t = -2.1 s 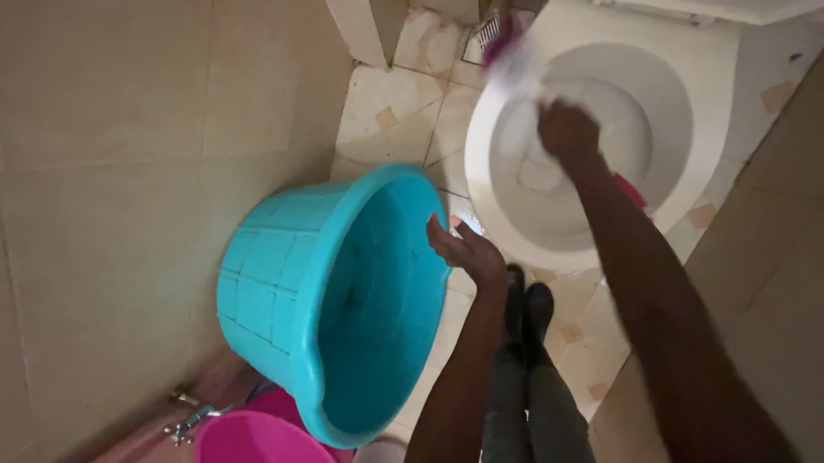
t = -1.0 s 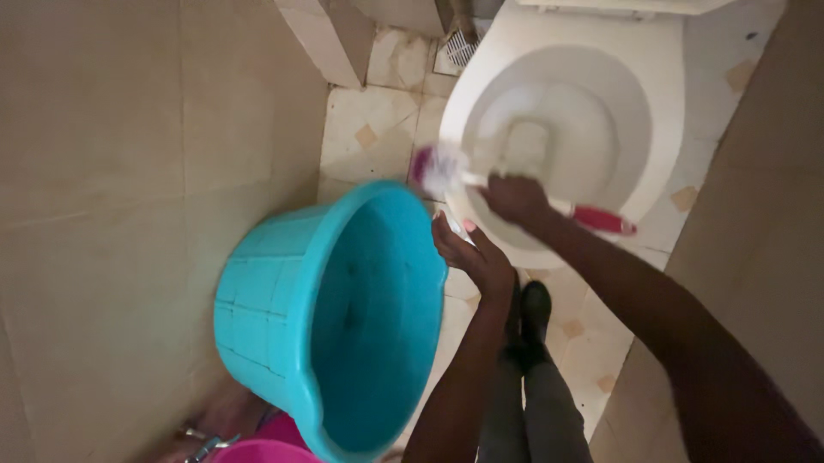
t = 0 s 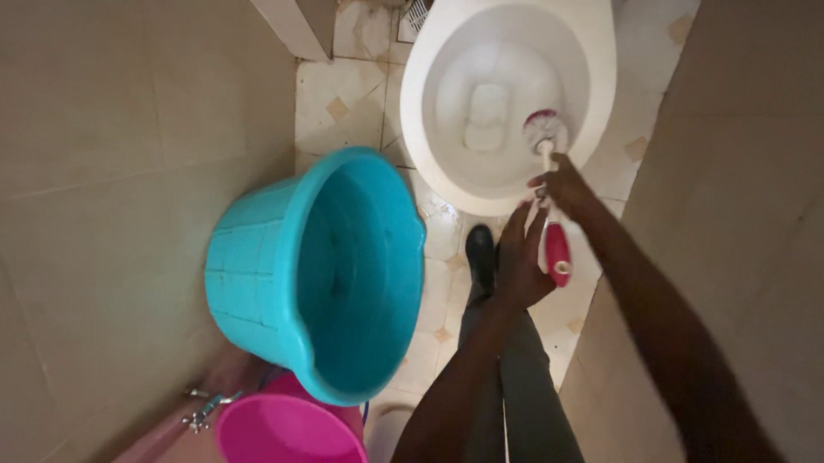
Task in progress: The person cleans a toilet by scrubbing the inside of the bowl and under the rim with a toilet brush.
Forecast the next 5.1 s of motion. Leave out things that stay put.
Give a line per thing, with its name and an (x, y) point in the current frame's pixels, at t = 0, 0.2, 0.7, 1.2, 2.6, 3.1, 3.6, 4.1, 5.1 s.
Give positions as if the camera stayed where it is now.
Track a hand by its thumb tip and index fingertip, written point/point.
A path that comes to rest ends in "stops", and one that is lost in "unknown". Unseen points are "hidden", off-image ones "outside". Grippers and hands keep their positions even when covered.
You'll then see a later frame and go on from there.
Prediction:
toilet brush with white and pink handle: (548, 183) (521, 200) (495, 201) (521, 209) (529, 211) (478, 194) (488, 215) (550, 181) (552, 157)
left hand: (550, 259)/(535, 208) (559, 232)/(543, 218) (503, 221)/(504, 225) (544, 224)/(547, 225) (543, 256)/(542, 247) (512, 232)/(512, 234) (494, 248)/(495, 238) (542, 238)/(537, 218) (543, 222)/(537, 220)
right hand: (543, 178)/(544, 164) (525, 201)/(520, 183) (471, 211)/(486, 221) (495, 248)/(502, 249) (506, 234)/(512, 238) (470, 251)/(471, 255) (490, 234)/(492, 235) (519, 212)/(529, 214) (519, 200)/(534, 201)

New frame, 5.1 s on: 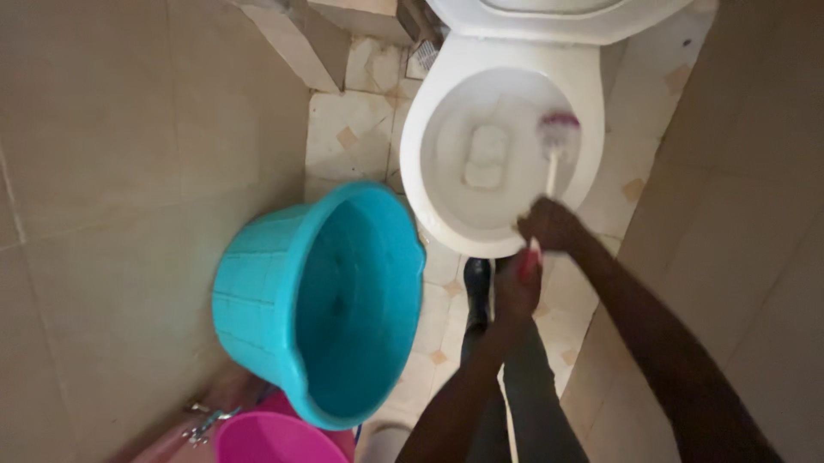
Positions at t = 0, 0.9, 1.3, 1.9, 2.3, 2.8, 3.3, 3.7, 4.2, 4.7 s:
toilet brush with white and pink handle: (548, 190) (550, 197) (553, 156) (548, 197) (456, 244) (489, 246) (508, 255) (509, 253) (477, 233) (451, 210)
left hand: (536, 259)/(531, 254) (527, 259)/(524, 254) (538, 236)/(528, 222) (534, 265)/(532, 260) (468, 292)/(455, 293) (492, 299)/(485, 294) (501, 297)/(496, 291) (523, 264)/(515, 256) (510, 254)/(504, 251) (464, 247)/(464, 243)
right hand: (516, 229)/(531, 230) (515, 235)/(525, 237) (519, 206)/(533, 205) (516, 244)/(527, 244) (455, 276)/(454, 275) (472, 288)/(470, 268) (476, 285)/(482, 280) (513, 273)/(509, 262) (466, 233)/(476, 207) (450, 222)/(447, 231)

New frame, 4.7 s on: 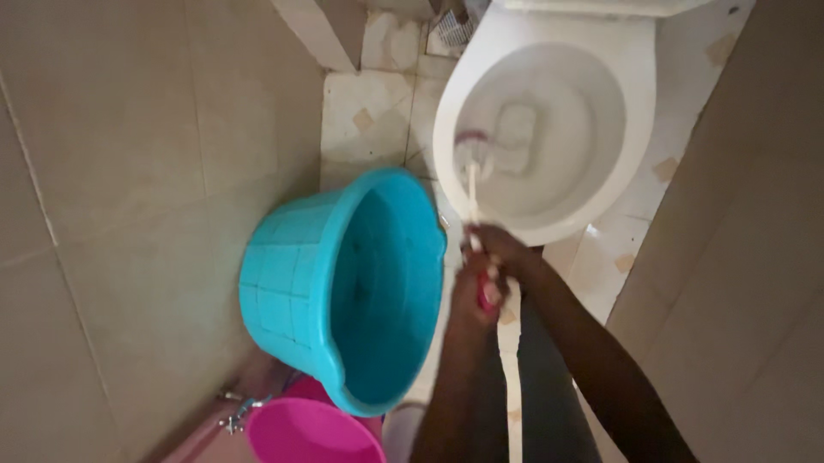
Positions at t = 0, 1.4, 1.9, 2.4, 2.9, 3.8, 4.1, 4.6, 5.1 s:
toilet brush with white and pink handle: (474, 213) (456, 180) (409, 165) (512, 201) (523, 143) (493, 140) (492, 147) (463, 167) (514, 239)
left hand: (490, 253)/(489, 248) (462, 251)/(459, 235) (441, 244)/(441, 242) (518, 268)/(502, 242) (479, 225)/(482, 219) (431, 213)/(431, 208) (428, 213)/(435, 206) (437, 210)/(445, 205) (461, 220)/(469, 216)
right hand: (471, 225)/(468, 234) (454, 199)/(462, 200) (417, 182)/(424, 178) (505, 227)/(503, 214) (513, 145)/(516, 148) (462, 178)/(447, 190) (472, 180)/(453, 188) (456, 209)/(439, 209) (521, 281)/(514, 266)

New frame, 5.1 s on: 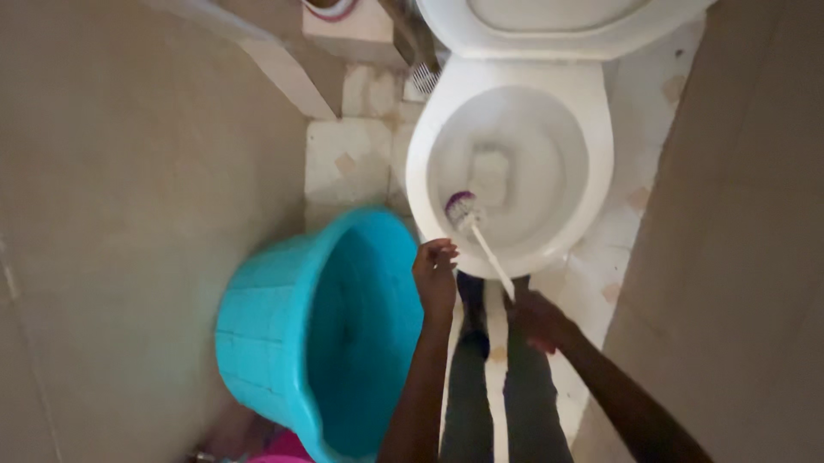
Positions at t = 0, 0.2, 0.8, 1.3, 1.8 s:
toilet brush with white and pink handle: (497, 268) (483, 260) (499, 250) (526, 241) (534, 244)
left hand: (442, 250)/(449, 247) (483, 265)/(482, 269) (471, 268)/(482, 263) (437, 255)/(448, 249) (427, 266)/(439, 260)
right hand: (506, 309)/(499, 294) (494, 314)/(493, 280) (473, 276)/(476, 281) (494, 295)/(499, 283) (534, 282)/(525, 278)

